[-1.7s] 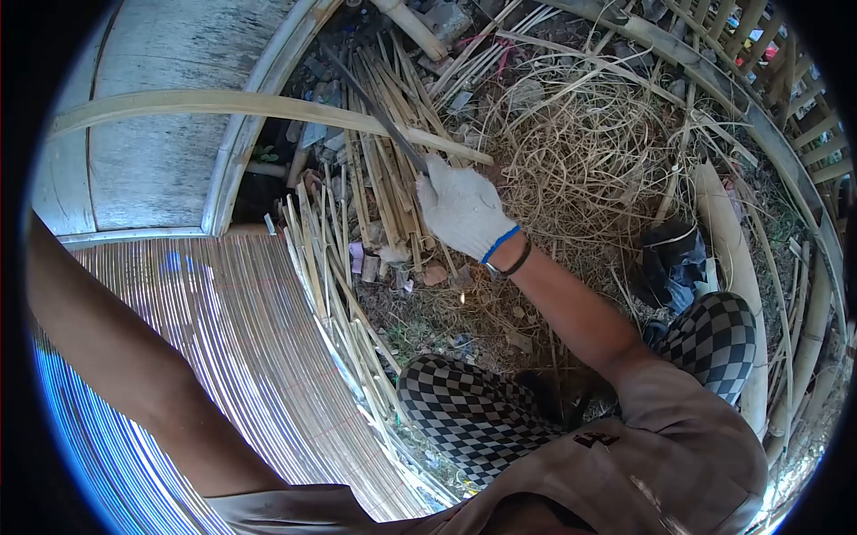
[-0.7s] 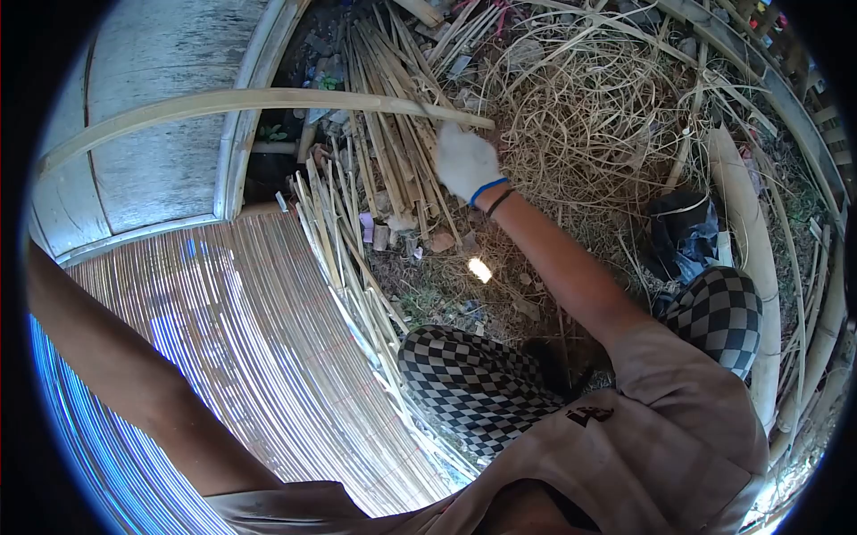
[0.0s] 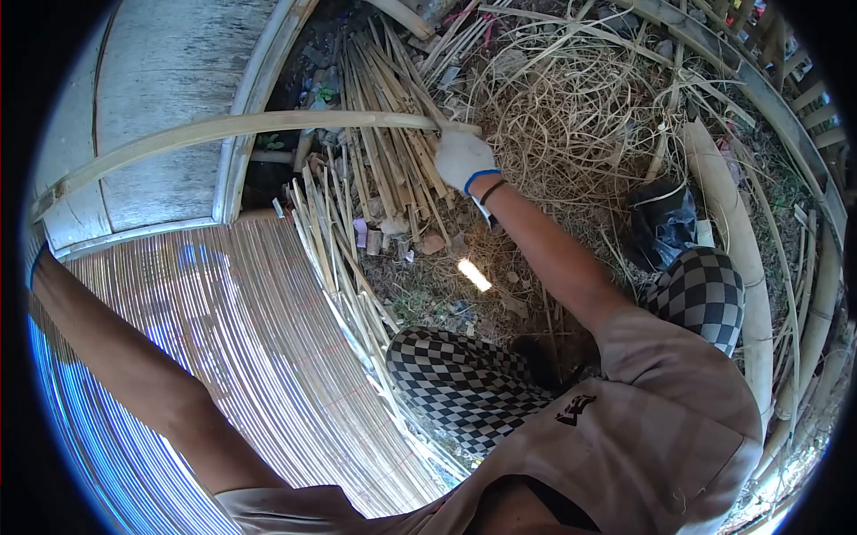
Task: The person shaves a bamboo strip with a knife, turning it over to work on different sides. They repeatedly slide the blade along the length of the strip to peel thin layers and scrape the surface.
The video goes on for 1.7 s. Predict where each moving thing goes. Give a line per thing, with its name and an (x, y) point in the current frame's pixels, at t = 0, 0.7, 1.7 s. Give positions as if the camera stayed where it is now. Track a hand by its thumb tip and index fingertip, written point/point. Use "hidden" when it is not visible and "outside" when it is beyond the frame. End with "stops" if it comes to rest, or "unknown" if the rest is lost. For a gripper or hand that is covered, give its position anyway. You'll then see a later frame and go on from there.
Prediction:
long bamboo strip: (241, 124) (232, 129) (122, 300)
large dark-bladed knife: (428, 110) (423, 122) (98, 264)
right hand: (440, 153)/(445, 145) (449, 154)/(454, 149) (124, 298)/(132, 258)

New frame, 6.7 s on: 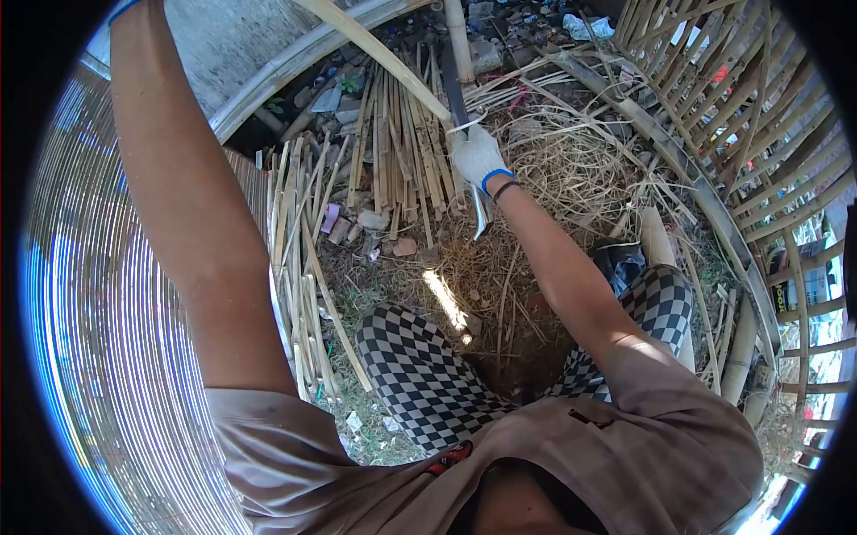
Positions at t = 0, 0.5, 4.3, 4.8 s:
long bamboo strip: (368, 43) (326, 41) hidden hidden
large dark-bladed knife: (458, 110) (459, 124) (506, 209) (506, 209)

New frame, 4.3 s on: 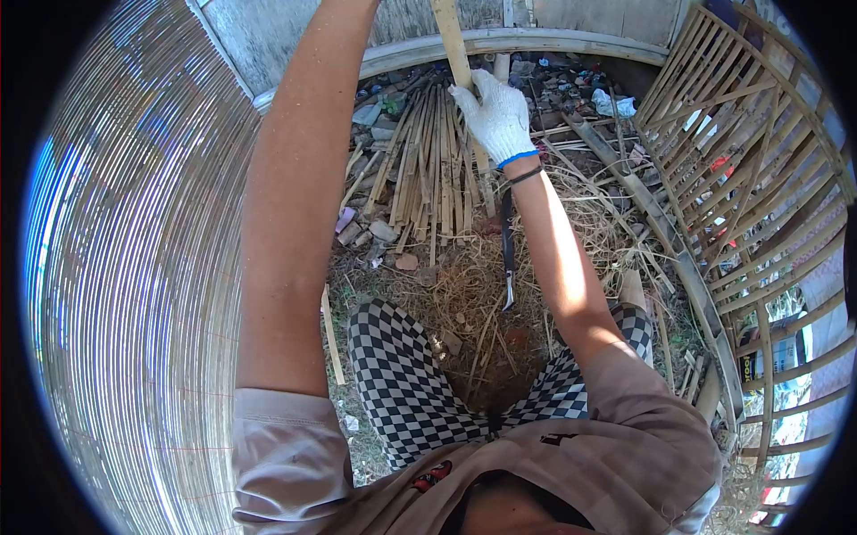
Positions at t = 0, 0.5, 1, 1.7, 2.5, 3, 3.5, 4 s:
long bamboo strip: hidden hidden (437, 58) (414, 75) (441, 68) (459, 77) (459, 80) (464, 85)
large dark-bladed knife: (508, 241) (508, 241) (509, 241) (526, 182) (505, 69) (530, 22) (511, 39) (505, 47)

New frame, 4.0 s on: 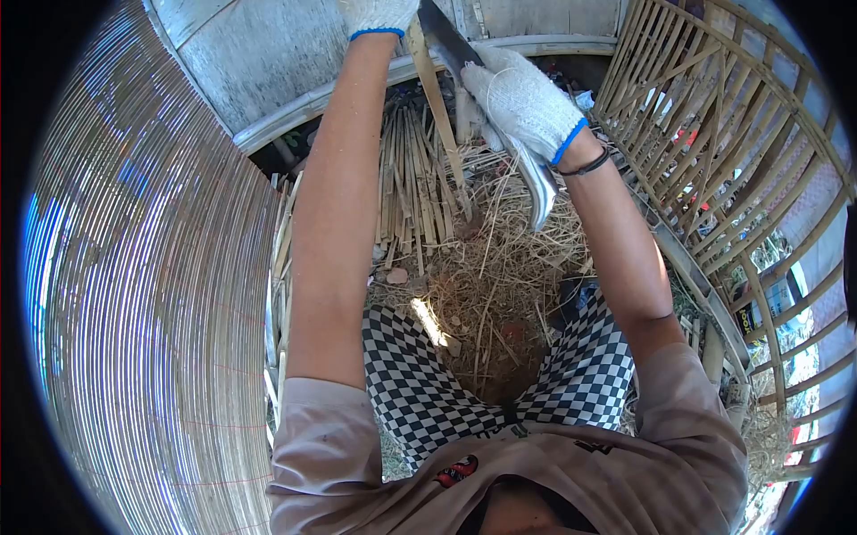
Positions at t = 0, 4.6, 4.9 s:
long bamboo strip: (433, 94) (412, 77) (418, 79)
large dark-bladed knife: (462, 56) (471, 178) (475, 84)
right hand: (470, 63)/(473, 76) (483, 184)/(481, 189) (482, 112)/(477, 111)

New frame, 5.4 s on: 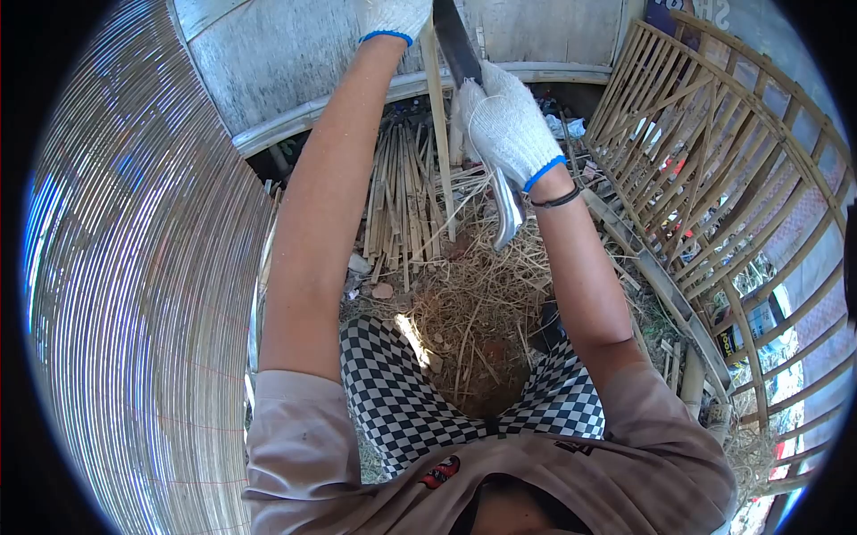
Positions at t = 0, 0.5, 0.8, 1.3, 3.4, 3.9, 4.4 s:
large dark-bladed knife: (466, 71) (469, 65) (463, 69) (458, 66) hidden hidden (458, 211)

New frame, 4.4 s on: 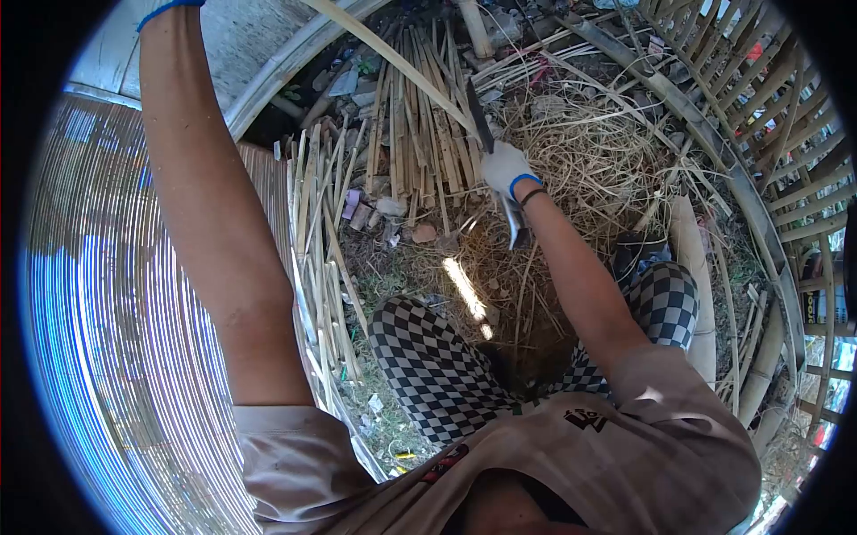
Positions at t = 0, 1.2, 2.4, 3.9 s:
long bamboo strip: (375, 43) (333, 63) (475, 168) (579, 142)
large dark-bladed knife: (485, 136) (508, 180) (500, 248) (500, 248)
right hand: (483, 158)/(488, 157) (504, 203)/(510, 202) (635, 101)/(606, 99) (592, 125)/(569, 126)

